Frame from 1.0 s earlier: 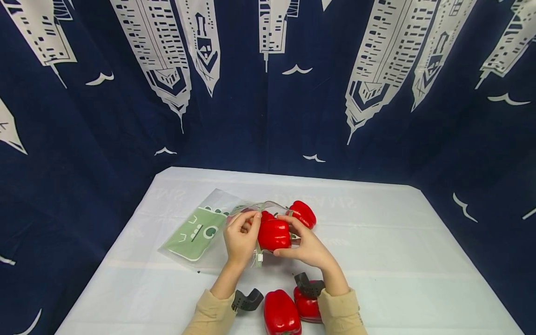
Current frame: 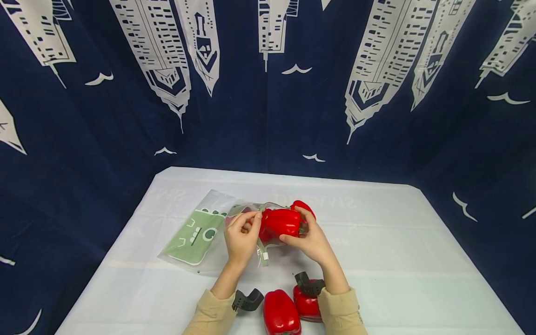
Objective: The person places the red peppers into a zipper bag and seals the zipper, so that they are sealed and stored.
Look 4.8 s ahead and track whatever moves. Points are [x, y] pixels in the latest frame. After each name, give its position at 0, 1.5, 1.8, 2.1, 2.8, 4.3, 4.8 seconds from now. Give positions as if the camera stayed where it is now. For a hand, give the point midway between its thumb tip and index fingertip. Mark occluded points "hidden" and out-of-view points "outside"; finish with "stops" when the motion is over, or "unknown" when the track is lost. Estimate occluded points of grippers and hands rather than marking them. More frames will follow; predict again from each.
red bell pepper: [282, 223] [270, 232] [268, 232] [265, 234] stops
right hand: [294, 222] [281, 231] [279, 233] [276, 236] [274, 236] [289, 254] [300, 270]

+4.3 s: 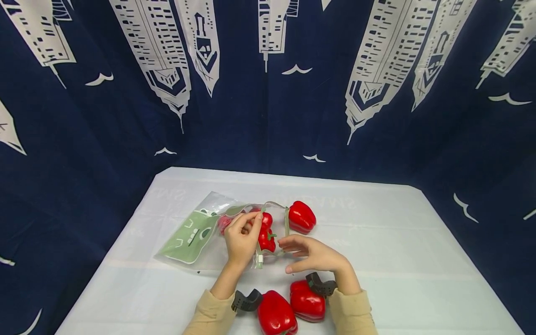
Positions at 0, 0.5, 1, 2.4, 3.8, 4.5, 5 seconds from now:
red bell pepper: [307, 301] [307, 301] [312, 300] [307, 283] [286, 240] [279, 236] [274, 233]
right hand: [289, 255] [300, 271] [311, 288] [310, 273] [292, 228] [286, 224] [284, 222]

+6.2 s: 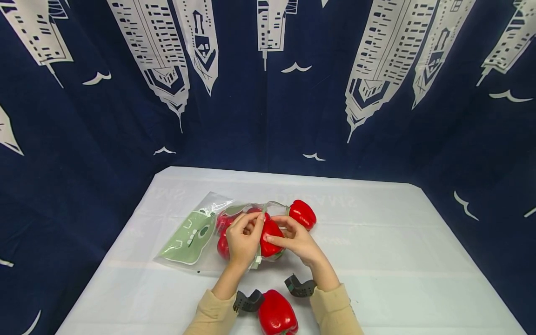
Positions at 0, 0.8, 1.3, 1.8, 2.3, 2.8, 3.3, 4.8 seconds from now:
red bell pepper: [268, 235] [268, 236] [264, 240] [261, 241] stops
right hand: [275, 228] [276, 235] [276, 233] [273, 234] [272, 238] [275, 237] [278, 238] [287, 256]

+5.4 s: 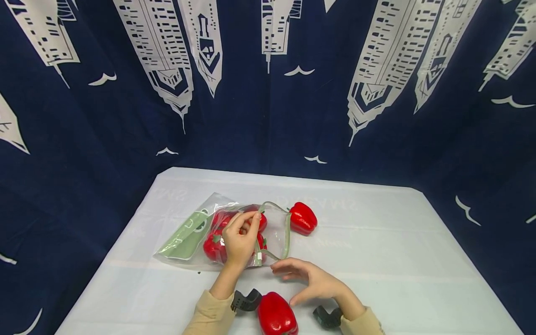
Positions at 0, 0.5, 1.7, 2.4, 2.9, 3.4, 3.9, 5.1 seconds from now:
red bell pepper: [277, 315] [277, 315] [277, 313] [280, 310] [284, 299] [286, 278] [286, 257] [282, 237]
right hand: [287, 283] [283, 292] [284, 302] [288, 296] [293, 285] [298, 266] [299, 249] [296, 229]

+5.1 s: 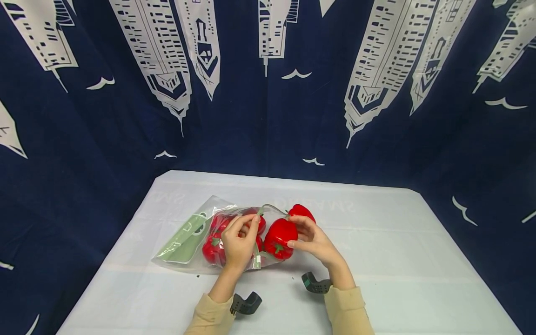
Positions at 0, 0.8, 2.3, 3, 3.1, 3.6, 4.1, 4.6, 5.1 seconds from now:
red bell pepper: [281, 239] [275, 237] [267, 233] [264, 231] [264, 231] [264, 230] [261, 228] stops
right hand: [295, 231] [289, 228] [283, 228] [281, 226] [281, 226] [281, 229] [276, 231] [275, 233] [283, 229]

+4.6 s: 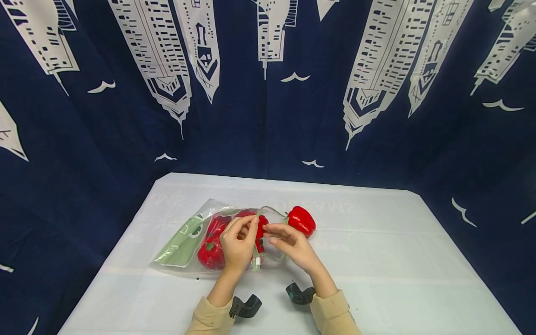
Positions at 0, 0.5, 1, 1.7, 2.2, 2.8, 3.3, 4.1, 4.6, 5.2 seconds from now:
right hand: [274, 235] [282, 231] [293, 226] [309, 218] [316, 217] [315, 222] [313, 223] [314, 225] [314, 221] [321, 217]

